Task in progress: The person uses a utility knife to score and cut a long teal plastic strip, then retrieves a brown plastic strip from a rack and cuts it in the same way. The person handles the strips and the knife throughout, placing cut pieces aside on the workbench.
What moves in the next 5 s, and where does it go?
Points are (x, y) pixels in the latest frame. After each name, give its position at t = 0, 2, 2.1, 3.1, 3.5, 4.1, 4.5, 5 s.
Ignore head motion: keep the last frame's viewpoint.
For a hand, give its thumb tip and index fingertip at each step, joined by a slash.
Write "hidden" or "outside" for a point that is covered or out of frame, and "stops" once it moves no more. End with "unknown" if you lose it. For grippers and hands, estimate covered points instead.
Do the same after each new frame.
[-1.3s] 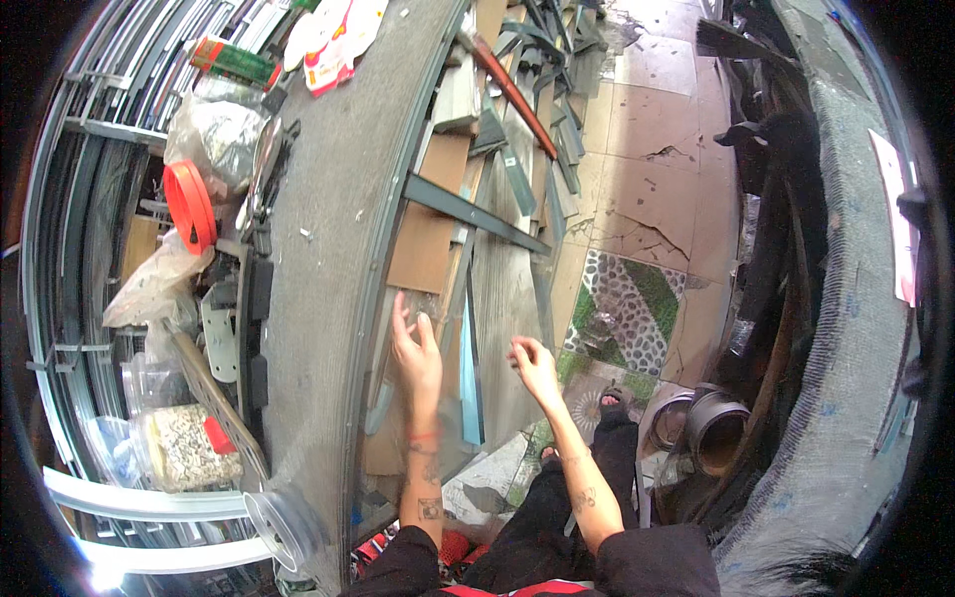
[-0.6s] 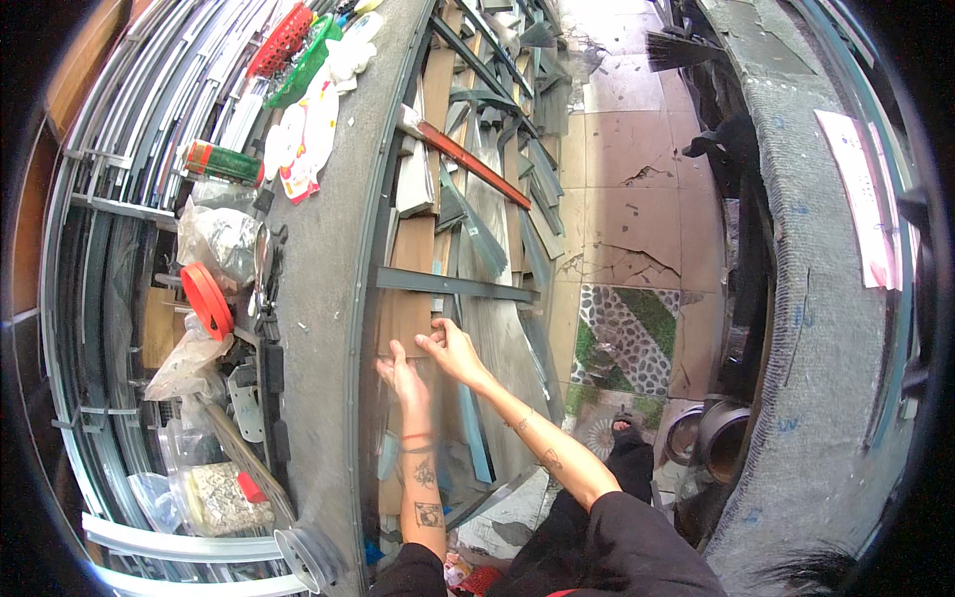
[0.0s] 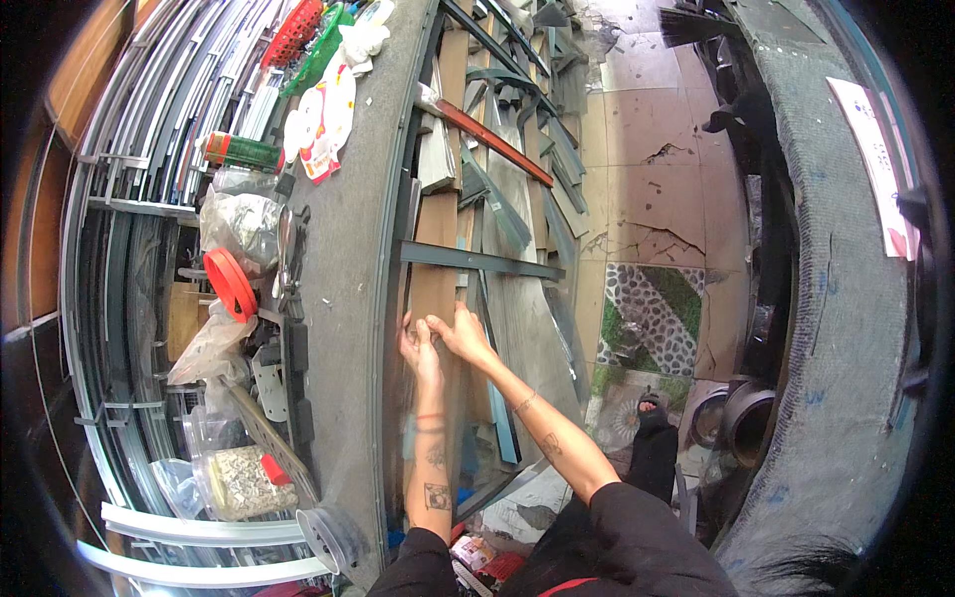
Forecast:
left hand: (421, 319)/(405, 306) outside outside outside outside (726, 3)/(708, 9) outside/(697, 2) outside
right hand: (428, 319)/(450, 308) outside/(611, 2) outside outside (803, 43)/(787, 39) unknown

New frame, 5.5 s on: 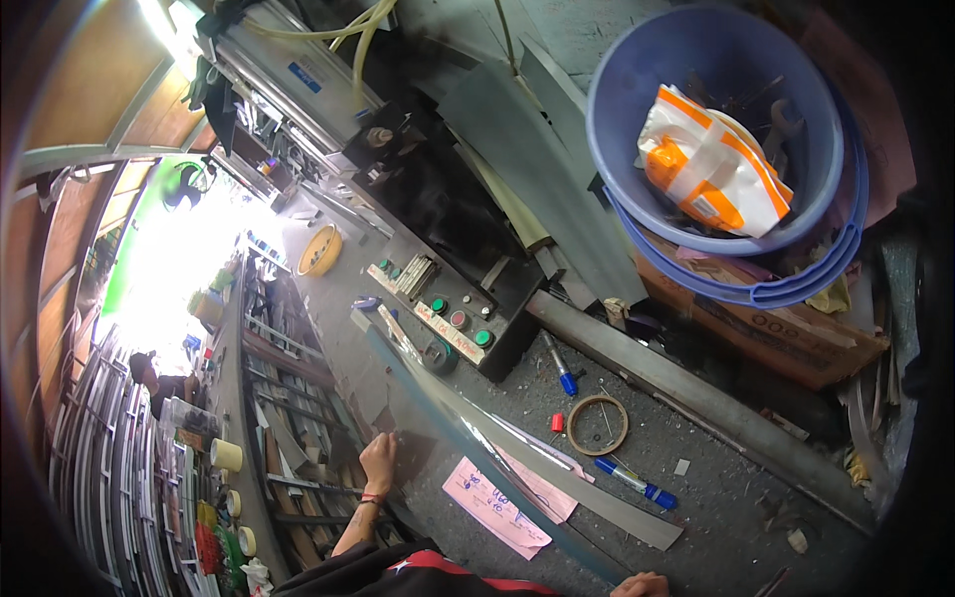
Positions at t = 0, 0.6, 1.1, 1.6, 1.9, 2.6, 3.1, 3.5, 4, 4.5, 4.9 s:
left hand: (391, 435)/(385, 446) (414, 440)/(409, 449) (318, 376)/(311, 384) (294, 317)/(290, 323) (283, 285)/(279, 289) (283, 254)/(281, 257) (289, 237)/(292, 241) (296, 229)/(297, 232) (296, 229)/(302, 231) stops
right hand: outside (543, 524)/(538, 502) (318, 405)/(324, 408) (281, 339)/(291, 341) (271, 303)/(278, 304) (276, 270)/(282, 270) (280, 251)/(287, 256) (290, 240)/(293, 245) (292, 230)/(295, 235) stops

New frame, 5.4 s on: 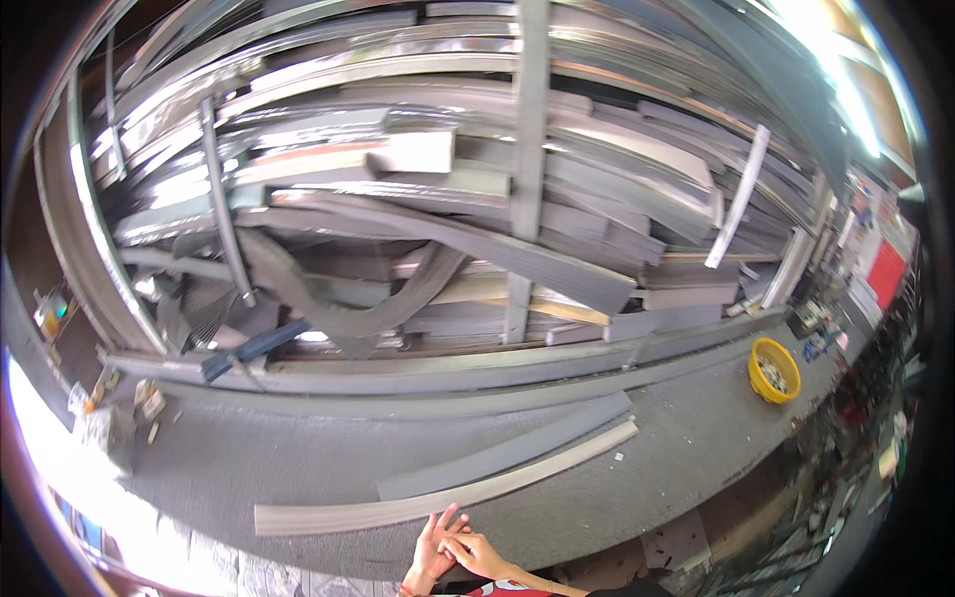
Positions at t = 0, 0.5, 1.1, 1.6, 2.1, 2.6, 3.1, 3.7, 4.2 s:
left hand: (427, 514)/(454, 507) (443, 513)/(471, 505) (443, 513)/(470, 508) (438, 517)/(460, 512) (475, 524)/(486, 527) (657, 466)/(654, 470) (690, 392)/(689, 391) (586, 286)/(575, 276) (578, 286)/(564, 271)
right hand: (444, 542)/(441, 546) (456, 536)/(452, 546) (455, 536)/(452, 547) (446, 542)/(445, 549) (479, 545)/(473, 556) (694, 539)/(690, 539) (752, 523)/(745, 525) (753, 427)/(746, 431) (767, 415)/(760, 418)

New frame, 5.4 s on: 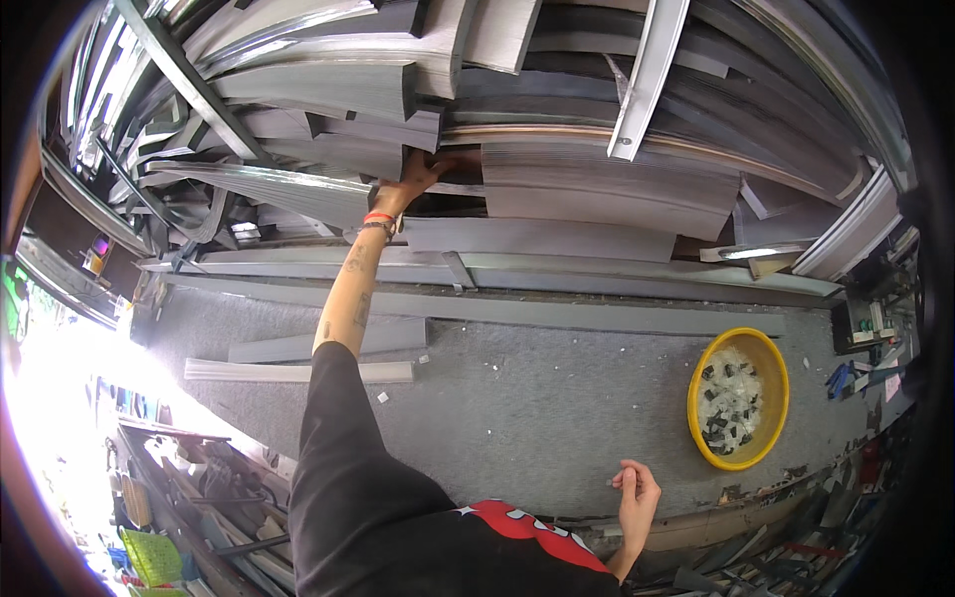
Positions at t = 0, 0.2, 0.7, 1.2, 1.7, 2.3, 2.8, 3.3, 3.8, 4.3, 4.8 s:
bundle of long brown plastic strips: (464, 163) (463, 160) (539, 163) (536, 168) (547, 186) (390, 273) (312, 376) (364, 443) (468, 482) stops
stack of wide gray slats: (609, 187) (609, 187) (609, 187) (609, 187) (609, 187) (609, 187) (609, 187) (591, 319) (597, 321) (582, 328) (558, 224)
left hand: (450, 162)/(429, 163) (450, 166)/(421, 154) (426, 199)/(411, 163) (443, 188)/(424, 161) (429, 213)/(413, 195) (187, 420)/(173, 406) (293, 418)/(279, 384) (333, 452)/(327, 429) (482, 359)/(478, 337) (482, 309)/(477, 317) (428, 199)/(427, 204)
right hand: (630, 468)/(622, 466) (635, 464)/(626, 461) (610, 450)/(602, 445) (574, 322)/(585, 295) (585, 313)/(580, 307) (647, 303)/(647, 289) (587, 366)/(598, 294) (607, 347)/(604, 280) (681, 302)/(707, 303) (656, 309)/(681, 291) (678, 220)/(701, 195)

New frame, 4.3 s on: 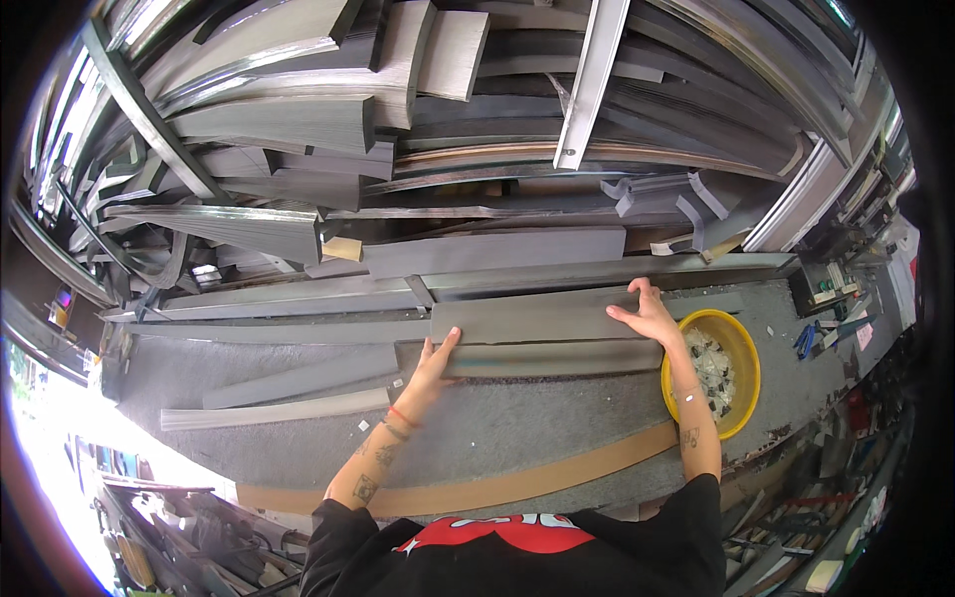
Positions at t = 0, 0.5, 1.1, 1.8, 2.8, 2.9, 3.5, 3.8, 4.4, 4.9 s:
bundle of long brown plastic strips: (470, 494) (470, 494) (470, 494) (470, 494) (470, 494) (470, 494) (470, 494) (484, 515) (757, 523) (838, 440)
stack of wide gray slats: (546, 333) (512, 237) (501, 196) (503, 187) (506, 184) (504, 182) (496, 177) (496, 177) hidden hidden
left hand: (448, 328)/(443, 336) (386, 226)/(384, 231) (368, 191)/(359, 189) (373, 187)/(367, 183) (418, 189)/(417, 169) (417, 194)/(419, 171) (386, 394)/(387, 366) (437, 528)/(436, 504) (659, 553)/(653, 539) (800, 460)/(789, 455)
right hand: (615, 305)/(637, 284) (626, 219)/(645, 192) (585, 211)/(577, 215) (583, 206)/(583, 211) (607, 178)/(594, 182) (610, 183)/(596, 187) (541, 486)/(541, 443) (537, 521)/(539, 497) (798, 514)/(827, 505) (853, 445)/(869, 434)

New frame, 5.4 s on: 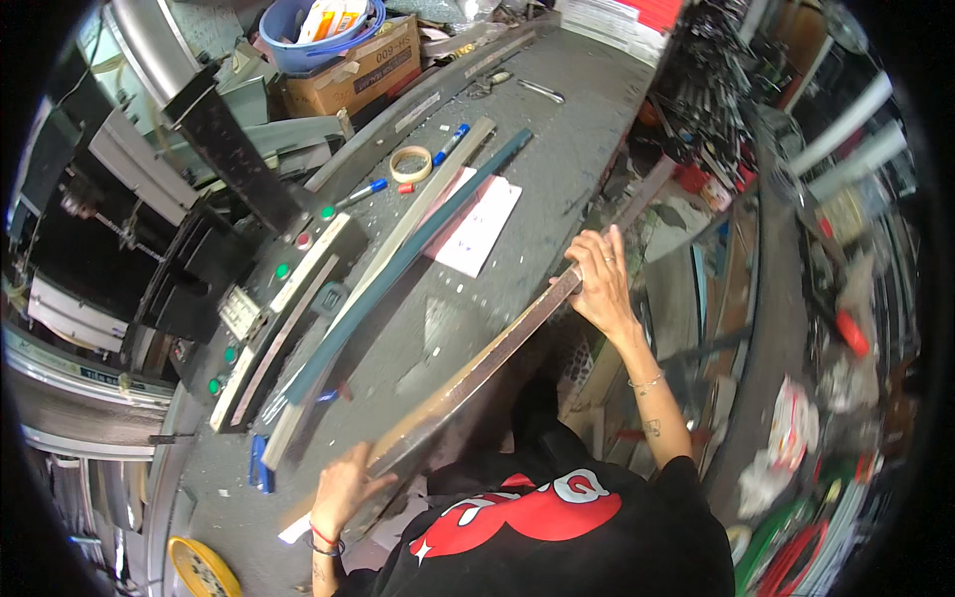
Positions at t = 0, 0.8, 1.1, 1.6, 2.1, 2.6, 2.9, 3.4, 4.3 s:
bundle of long brown plastic strips: (485, 363) (531, 247) (514, 246) (501, 251) (499, 246) (519, 233) (526, 224) stops
left hand: (394, 479)/(366, 445) (557, 244)/(522, 224) (583, 177)/(559, 155) (590, 173)/(573, 154) (582, 175)/(574, 165) (590, 162)/(580, 144) (596, 157)/(588, 143) (602, 157)/(594, 144) (607, 174)/(604, 157)
right hand: (569, 284)/(570, 252) (589, 179)/(569, 160) (546, 108)/(533, 97) (532, 105)/(515, 94) (583, 150)/(552, 138) (593, 134)/(573, 154) (595, 122)/(584, 151) (602, 125)/(578, 148) (590, 125)/(561, 143)

